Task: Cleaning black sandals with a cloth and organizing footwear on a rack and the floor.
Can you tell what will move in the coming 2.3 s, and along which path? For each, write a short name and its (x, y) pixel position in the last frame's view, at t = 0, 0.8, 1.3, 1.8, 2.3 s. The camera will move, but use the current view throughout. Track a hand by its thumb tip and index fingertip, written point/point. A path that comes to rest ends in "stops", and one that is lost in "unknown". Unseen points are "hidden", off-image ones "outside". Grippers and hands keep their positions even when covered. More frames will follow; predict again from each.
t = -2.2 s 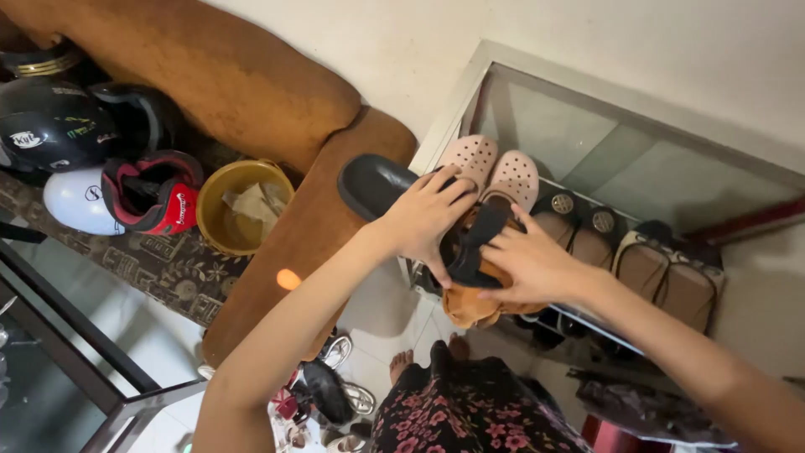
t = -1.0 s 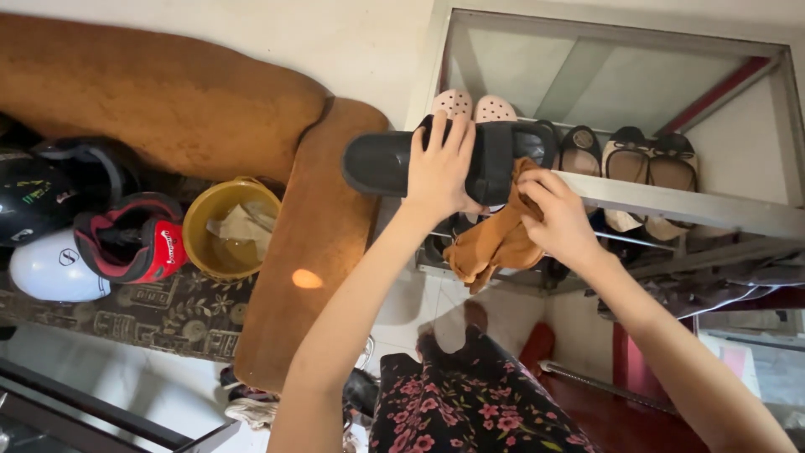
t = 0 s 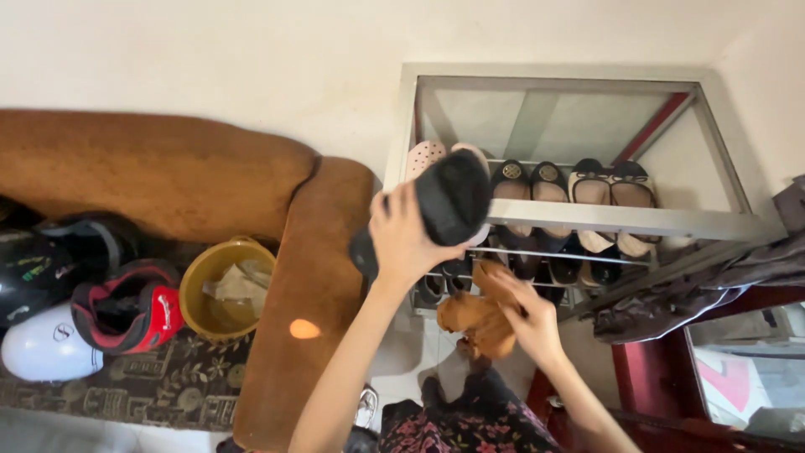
black slide sandal: (430, 211) (505, 386) (523, 416) (537, 385) (509, 328)
orange-brown cloth: (479, 318) (603, 427) outside hidden hidden
left hand: (461, 248)/(408, 182) (446, 354)/(481, 363) (469, 388)/(499, 399) (500, 356)/(519, 370) (480, 324)/(490, 350)
right hand: (503, 304)/(496, 273) (633, 451)/(624, 420) outside (596, 429)/(606, 388) (574, 360)/(573, 320)

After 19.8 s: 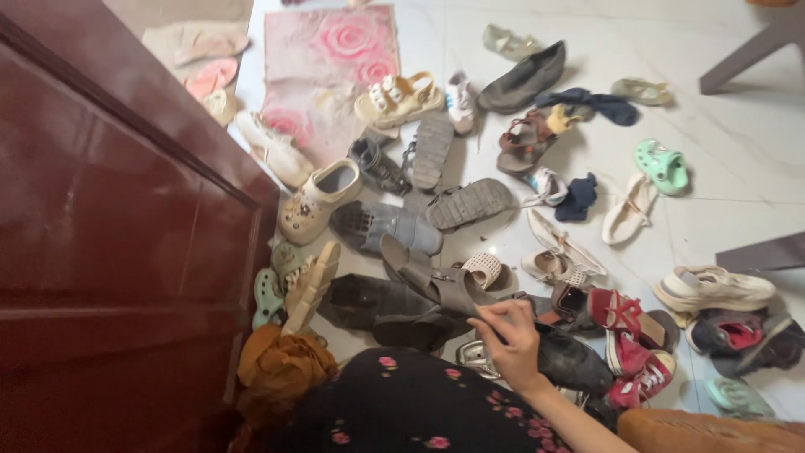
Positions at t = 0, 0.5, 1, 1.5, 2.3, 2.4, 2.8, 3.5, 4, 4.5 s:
grey-brown slide sandal with metal buckle: (440, 287) (458, 330) outside outside outside outside outside outside outside outside
right hand: (473, 319)/(478, 306) (498, 396)/(509, 378) outside outside outside outside outside outside outside outside

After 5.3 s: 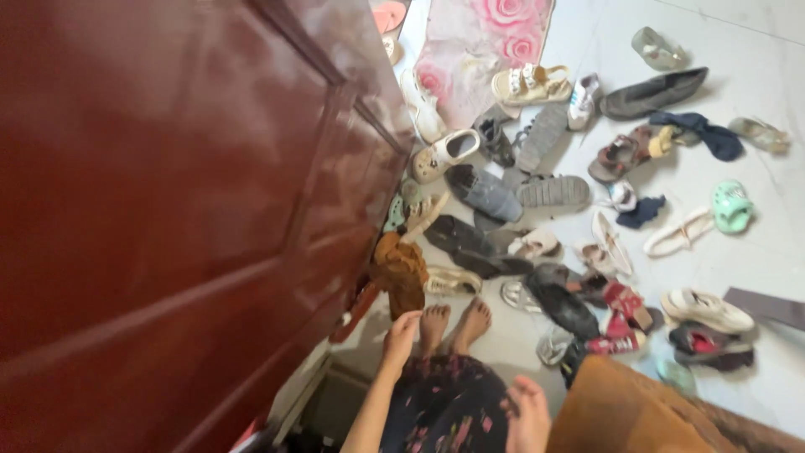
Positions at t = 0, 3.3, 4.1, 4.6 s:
orange-brown cloth: (400, 271) outside outside outside
left hand: (416, 314)/(424, 309) outside outside unknown
right hand: (520, 394)/(523, 380) outside outside outside

